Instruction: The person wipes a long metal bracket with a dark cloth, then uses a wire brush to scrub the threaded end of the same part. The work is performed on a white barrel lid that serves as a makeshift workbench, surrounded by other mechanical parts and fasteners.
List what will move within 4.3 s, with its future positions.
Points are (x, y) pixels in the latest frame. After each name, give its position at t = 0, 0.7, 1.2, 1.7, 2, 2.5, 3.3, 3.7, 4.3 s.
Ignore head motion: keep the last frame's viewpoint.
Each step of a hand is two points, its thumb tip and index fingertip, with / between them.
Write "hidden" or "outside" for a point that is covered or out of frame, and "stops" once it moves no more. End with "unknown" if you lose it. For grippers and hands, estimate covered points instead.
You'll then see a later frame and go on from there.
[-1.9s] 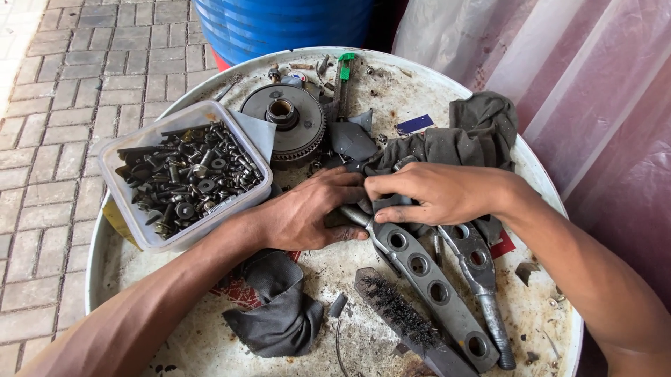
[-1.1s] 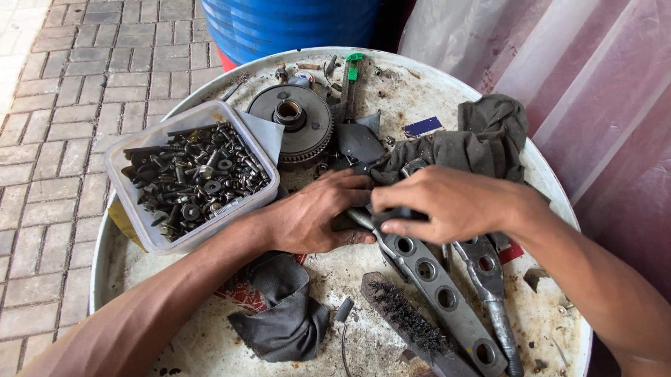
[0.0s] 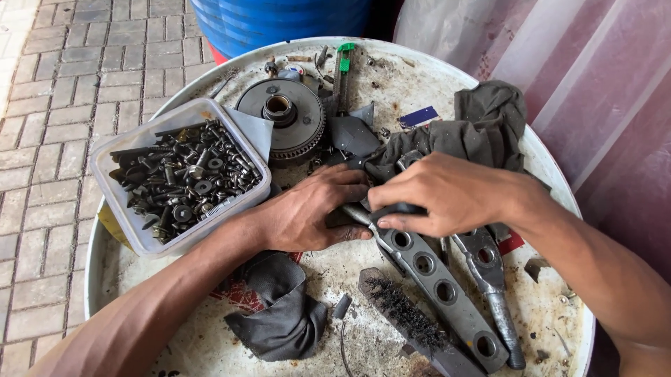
right hand: (383, 224)/(362, 218) (381, 227)/(371, 220) (379, 233)/(375, 219) (381, 239)/(371, 230) (380, 234)/(369, 224) (382, 229)/(372, 220) (378, 237)/(369, 228) (378, 231)/(367, 222) (381, 224)/(369, 215)

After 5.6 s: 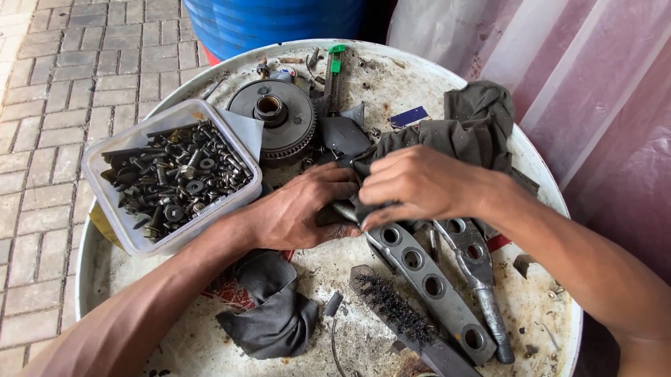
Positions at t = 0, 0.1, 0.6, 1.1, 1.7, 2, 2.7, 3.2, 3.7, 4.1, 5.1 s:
small dark folded cloth: (375, 209) (371, 217) (375, 205) (377, 199) (395, 184) (389, 203) (383, 210) (383, 204) (388, 208) (381, 209) (377, 219)
right hand: (364, 230)/(359, 211) (363, 233)/(361, 214) (366, 231)/(370, 208) (370, 223)/(376, 204) (391, 197)/(381, 192) (377, 219)/(364, 212) (365, 224)/(358, 216) (372, 218)/(359, 205) (375, 217)/(364, 211) (367, 220)/(358, 211) (368, 232)/(361, 221)

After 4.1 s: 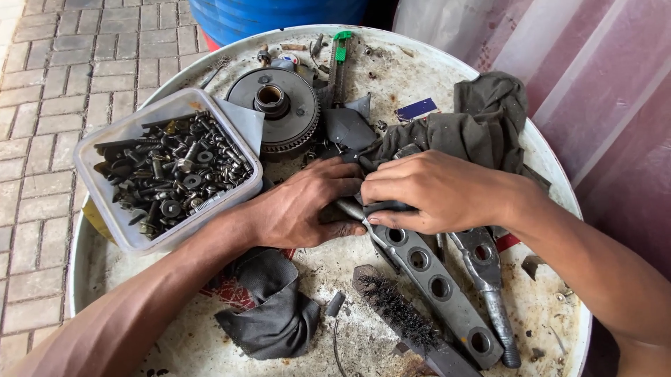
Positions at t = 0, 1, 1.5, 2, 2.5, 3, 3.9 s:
right hand: (372, 218)/(362, 209) (373, 231)/(366, 218) (376, 224)/(364, 216) (376, 223)/(358, 207) (375, 219)/(359, 200) (377, 222)/(377, 214) (371, 221)/(359, 215)

